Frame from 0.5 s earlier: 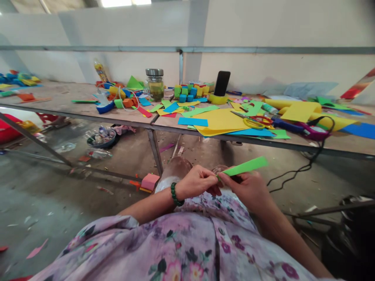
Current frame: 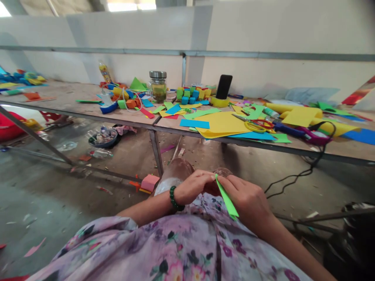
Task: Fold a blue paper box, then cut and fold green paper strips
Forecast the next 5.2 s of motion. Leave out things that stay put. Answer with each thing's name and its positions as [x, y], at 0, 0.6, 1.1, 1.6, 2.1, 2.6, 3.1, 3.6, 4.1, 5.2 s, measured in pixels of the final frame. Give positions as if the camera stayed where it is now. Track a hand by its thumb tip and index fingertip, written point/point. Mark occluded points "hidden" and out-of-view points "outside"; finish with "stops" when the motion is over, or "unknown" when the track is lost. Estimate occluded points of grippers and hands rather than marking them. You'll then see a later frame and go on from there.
green paper strip: [227, 198] [206, 183] [221, 176] [234, 159] [227, 184] [200, 184] [215, 166] [227, 150] [239, 168] [239, 169]
left hand: [222, 178]/[221, 188] [214, 164]/[221, 172] [214, 164]/[216, 181] [213, 174]/[219, 185] [217, 169]/[214, 183] [215, 171]/[219, 180] [223, 191]/[216, 213] [202, 154]/[202, 140] [217, 174]/[214, 186] [214, 177]/[216, 188]
right hand: [223, 184]/[218, 182] [223, 169]/[217, 164] [217, 174]/[212, 171] [218, 168]/[217, 177] [217, 175]/[210, 169] [219, 173]/[210, 167] [214, 188]/[220, 197] [245, 165]/[238, 172] [219, 174]/[220, 172] [220, 173]/[219, 177]

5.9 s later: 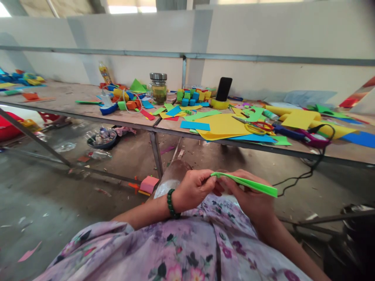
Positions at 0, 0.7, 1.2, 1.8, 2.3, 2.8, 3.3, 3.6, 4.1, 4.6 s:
green paper strip: [245, 183] [229, 196] [206, 184] [219, 183] [219, 183] [212, 159] [222, 159] [236, 173] [238, 178] [234, 185]
left hand: [219, 179]/[221, 189] [215, 173]/[222, 178] [216, 174]/[222, 162] [228, 187]/[226, 202] [228, 189]/[225, 203] [224, 174]/[227, 167] [217, 170]/[218, 182] [218, 175]/[214, 187] [217, 180]/[212, 189] [214, 179]/[211, 191]
right hand: [223, 178]/[221, 179] [220, 189]/[213, 176] [215, 182]/[210, 172] [223, 179]/[223, 185] [221, 177]/[228, 194] [231, 163]/[227, 171] [215, 175]/[223, 180] [222, 174]/[224, 177] [223, 176]/[225, 179] [220, 181]/[219, 182]

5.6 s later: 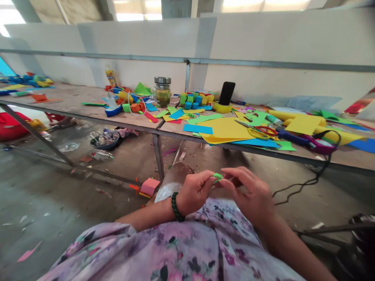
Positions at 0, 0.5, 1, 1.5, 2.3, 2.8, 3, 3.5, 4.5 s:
green paper strip: [217, 177] [217, 170] [217, 163] [229, 175] [228, 181] [219, 186] [217, 185] [214, 185] [221, 192]
left hand: [217, 179]/[221, 184] [225, 189]/[218, 202] [221, 175]/[227, 171] [217, 177]/[218, 185] [214, 177]/[214, 184] [217, 176]/[220, 187] [218, 173]/[224, 180] [221, 177]/[224, 190] [230, 188]/[215, 203]
right hand: [224, 183]/[222, 176] [219, 184]/[223, 191] [223, 171]/[220, 175] [218, 175]/[219, 178] [220, 178]/[220, 181] [221, 189]/[211, 181] [221, 188]/[210, 179] [224, 182]/[221, 175] [220, 187]/[224, 198]

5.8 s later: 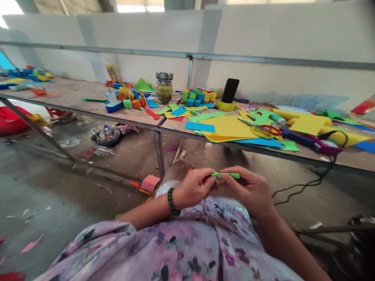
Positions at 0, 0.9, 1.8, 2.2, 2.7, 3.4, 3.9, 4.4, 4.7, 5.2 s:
green paper strip: [226, 175] [222, 184] [220, 177] [222, 180] [213, 173] stops
left hand: [218, 178]/[217, 187] [217, 177]/[221, 181] [219, 186]/[228, 176] [220, 184]/[217, 191] [222, 175]/[232, 174] [217, 175]/[219, 173] [216, 177]/[218, 177] [214, 175]/[218, 179] [215, 174]/[221, 173] [215, 173]/[224, 172]
right hand: [222, 175]/[221, 175] [221, 187]/[215, 183] [222, 179]/[224, 179] [220, 184]/[225, 187] [222, 177]/[215, 186] [219, 173]/[220, 175] [222, 174]/[223, 176] [219, 180]/[217, 179] [217, 184]/[213, 180] [218, 184]/[212, 179]

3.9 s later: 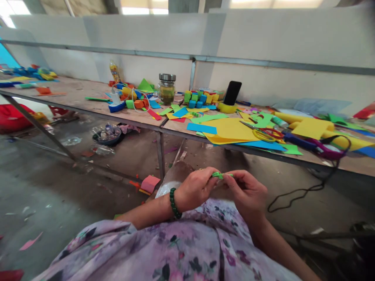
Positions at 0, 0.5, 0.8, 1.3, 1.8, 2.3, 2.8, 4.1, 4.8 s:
green paper strip: [219, 176] [219, 175] [217, 174] [217, 175] [224, 186] [217, 174] [221, 181] [211, 168] [225, 192]
left hand: [218, 179]/[220, 179] [216, 177]/[220, 181] [217, 176]/[223, 175] [217, 175]/[226, 174] [222, 185]/[213, 195] [222, 177]/[228, 175] [218, 185]/[225, 188] [216, 181]/[220, 165] [228, 192]/[214, 206]
right hand: [224, 176]/[225, 178] [221, 182]/[220, 181] [219, 186]/[215, 182] [220, 186]/[214, 181] [219, 192]/[221, 197] [219, 179]/[210, 183] [226, 182]/[224, 182] [213, 182]/[207, 173] [219, 197]/[221, 205]

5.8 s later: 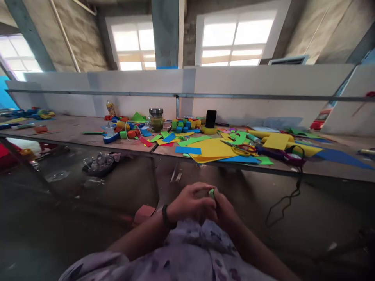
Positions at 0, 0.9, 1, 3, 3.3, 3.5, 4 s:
green paper strip: [212, 193] [204, 180] [202, 177] [183, 135] [183, 135] [183, 135] hidden
blue paper rectangle: [188, 150] [188, 150] [188, 150] [190, 150] [190, 151] [190, 150] [199, 128]
left hand: [216, 205]/[214, 191] [203, 186]/[200, 166] [202, 183]/[199, 165] [193, 153]/[194, 147] [193, 152]/[195, 147] [193, 150]/[194, 147] [199, 122]/[195, 127]
right hand: [212, 199]/[207, 211] [211, 175]/[203, 172] [208, 173]/[203, 172] unknown

